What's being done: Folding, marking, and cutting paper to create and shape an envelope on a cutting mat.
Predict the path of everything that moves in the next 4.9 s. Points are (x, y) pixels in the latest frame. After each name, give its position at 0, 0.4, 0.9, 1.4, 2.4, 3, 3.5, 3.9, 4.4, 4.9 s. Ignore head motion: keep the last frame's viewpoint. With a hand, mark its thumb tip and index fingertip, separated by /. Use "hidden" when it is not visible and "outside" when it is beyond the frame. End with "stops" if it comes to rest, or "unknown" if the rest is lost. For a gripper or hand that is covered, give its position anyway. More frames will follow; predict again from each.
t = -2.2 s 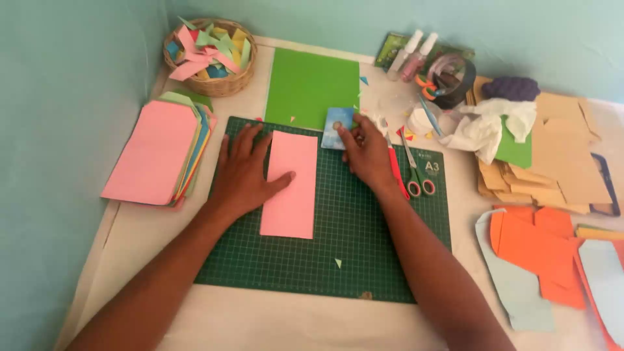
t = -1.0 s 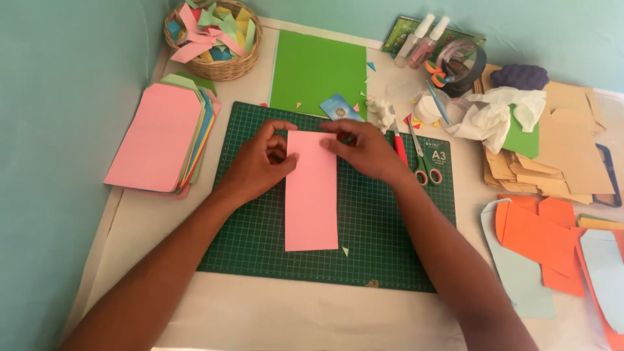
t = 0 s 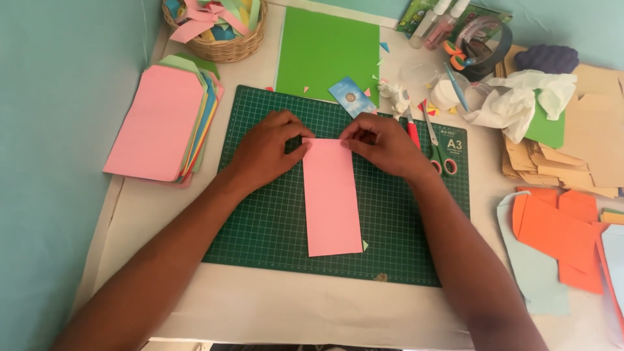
pink paper envelope: (331, 196) (325, 197) (326, 196) (319, 194) (319, 195) (309, 199) (310, 200) stops
left hand: (306, 146)/(311, 137) (305, 143)/(309, 143) (310, 149)/(307, 150) (313, 146)/(320, 139) (316, 144)/(320, 137) (313, 142)/(316, 140) (323, 145)/(325, 141) (323, 148)/(326, 145) (315, 147)/(316, 146) (317, 145)/(320, 146)
right hand: (346, 144)/(342, 137) (348, 146)/(344, 143) (343, 149)/(345, 145) (342, 151)/(340, 143) (334, 149)/(333, 148) (340, 155)/(334, 158) (336, 158)/(333, 155) (333, 154)/(332, 152) stops

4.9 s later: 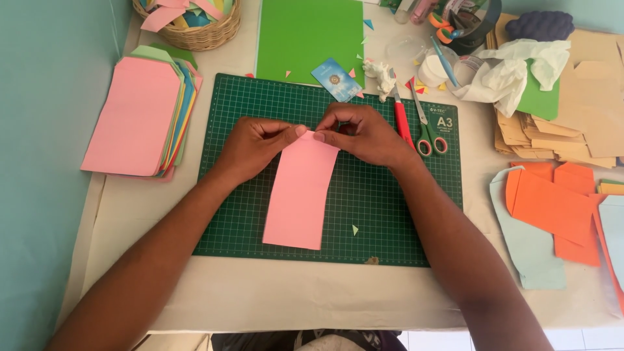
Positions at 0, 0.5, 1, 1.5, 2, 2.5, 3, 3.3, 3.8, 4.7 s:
pink paper envelope: (299, 189) (297, 189) (290, 189) (287, 153) (279, 142) stops
left hand: (299, 130)/(304, 132) (305, 137)/(308, 130) (299, 131)/(303, 127) (283, 111)/(288, 94) (301, 157)/(312, 143) (314, 174)/(328, 166) stops
right hand: (316, 136)/(316, 135) (316, 136)/(314, 137) (323, 144)/(327, 147) (336, 131)/(340, 140) (338, 145)/(346, 154) (338, 155)/(343, 142) (335, 140)/(334, 125) (335, 151)/(333, 124) (335, 152)/(335, 120) (344, 137)/(337, 127)

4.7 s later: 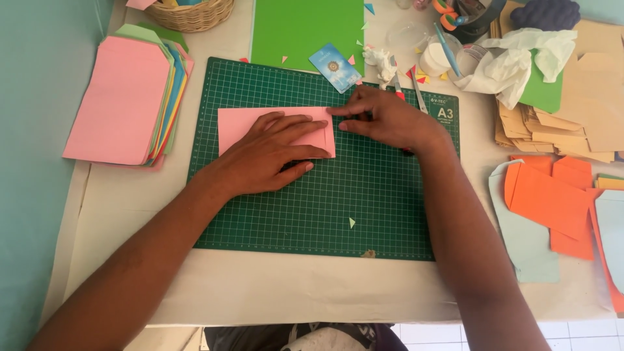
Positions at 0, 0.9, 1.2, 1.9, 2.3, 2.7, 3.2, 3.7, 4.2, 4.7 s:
blue plastic card: (334, 68) (341, 71) (349, 80) (348, 124) (346, 114) (343, 91) (346, 114) (346, 137) (347, 150) (348, 149)
left hand: (310, 166)/(325, 158) (311, 161)/(329, 151) (318, 158)/(328, 152) (306, 159)/(317, 151) (306, 159)/(318, 151) (306, 159)/(317, 152) (306, 161)/(315, 153) (307, 160)/(314, 153) (308, 159)/(315, 151) (307, 160)/(310, 157)
right hand: (343, 127)/(336, 115) (352, 83)/(344, 68) (354, 85)/(361, 83) (341, 141)/(344, 118) (339, 126)/(342, 104) (335, 102)/(344, 82) (339, 126)/(344, 104) (339, 152)/(342, 132) (339, 160)/(331, 137) (341, 157)/(332, 134)

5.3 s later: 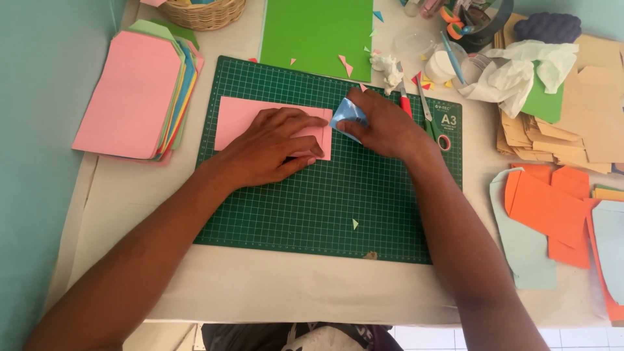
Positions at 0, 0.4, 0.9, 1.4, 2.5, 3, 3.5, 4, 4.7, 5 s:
blue plastic card: (351, 120) (349, 102) (355, 136) (353, 146) (356, 111) (354, 144) (353, 126) (352, 109) (355, 139) (352, 145)
right hand: (341, 129)/(348, 109) (340, 111)/(350, 89) (342, 143)/(350, 127) (341, 155)/(335, 132) (345, 113)/(354, 97) (340, 154)/(334, 132) (340, 135)/(344, 116) (340, 115)/(348, 97) (341, 145)/(350, 130) (336, 157)/(341, 137)

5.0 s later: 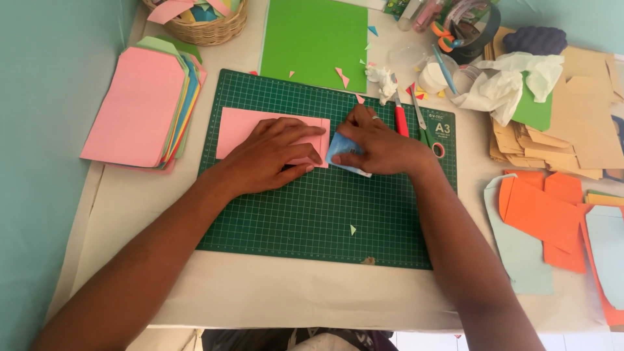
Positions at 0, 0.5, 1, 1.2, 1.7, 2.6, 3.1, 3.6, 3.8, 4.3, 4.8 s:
blue plastic card: (350, 153) (351, 156) (350, 154) (351, 155) (349, 149) (351, 145) (352, 143) (351, 134) (349, 127) (352, 131) (348, 120)
right hand: (335, 165)/(339, 145) (337, 166)/(334, 146) (338, 164)/(332, 142) (339, 168)/(333, 146) (335, 153)/(339, 140) (337, 146)/(341, 136) (338, 140)/(345, 132) (337, 129)/(347, 120) (335, 120)/(347, 111) (336, 126)/(349, 119) (335, 110)/(349, 111)

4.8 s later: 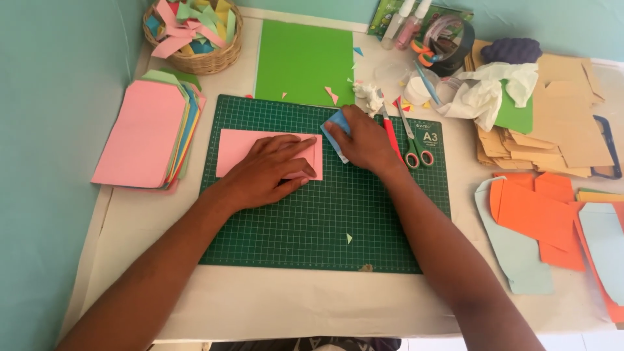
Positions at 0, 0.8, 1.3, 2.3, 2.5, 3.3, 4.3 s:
pink paper envelope: (270, 155) (270, 155) (270, 155) (270, 155) (270, 155) (270, 154) (258, 183)
blue plastic card: (339, 135) (339, 135) (342, 147) (338, 137) (341, 141) (344, 157) (334, 110)
left hand: (305, 182)/(309, 177) (304, 181)/(311, 177) (304, 181)/(312, 176) (304, 181)/(310, 176) (304, 181)/(310, 176) (306, 181)/(310, 176) (282, 167)/(312, 149)
right hand: (326, 126)/(340, 126) (325, 128)/(338, 126) (327, 144)/(342, 137) (324, 129)/(338, 125) (327, 133)/(341, 132) (327, 158)/(333, 149) (366, 126)/(363, 126)

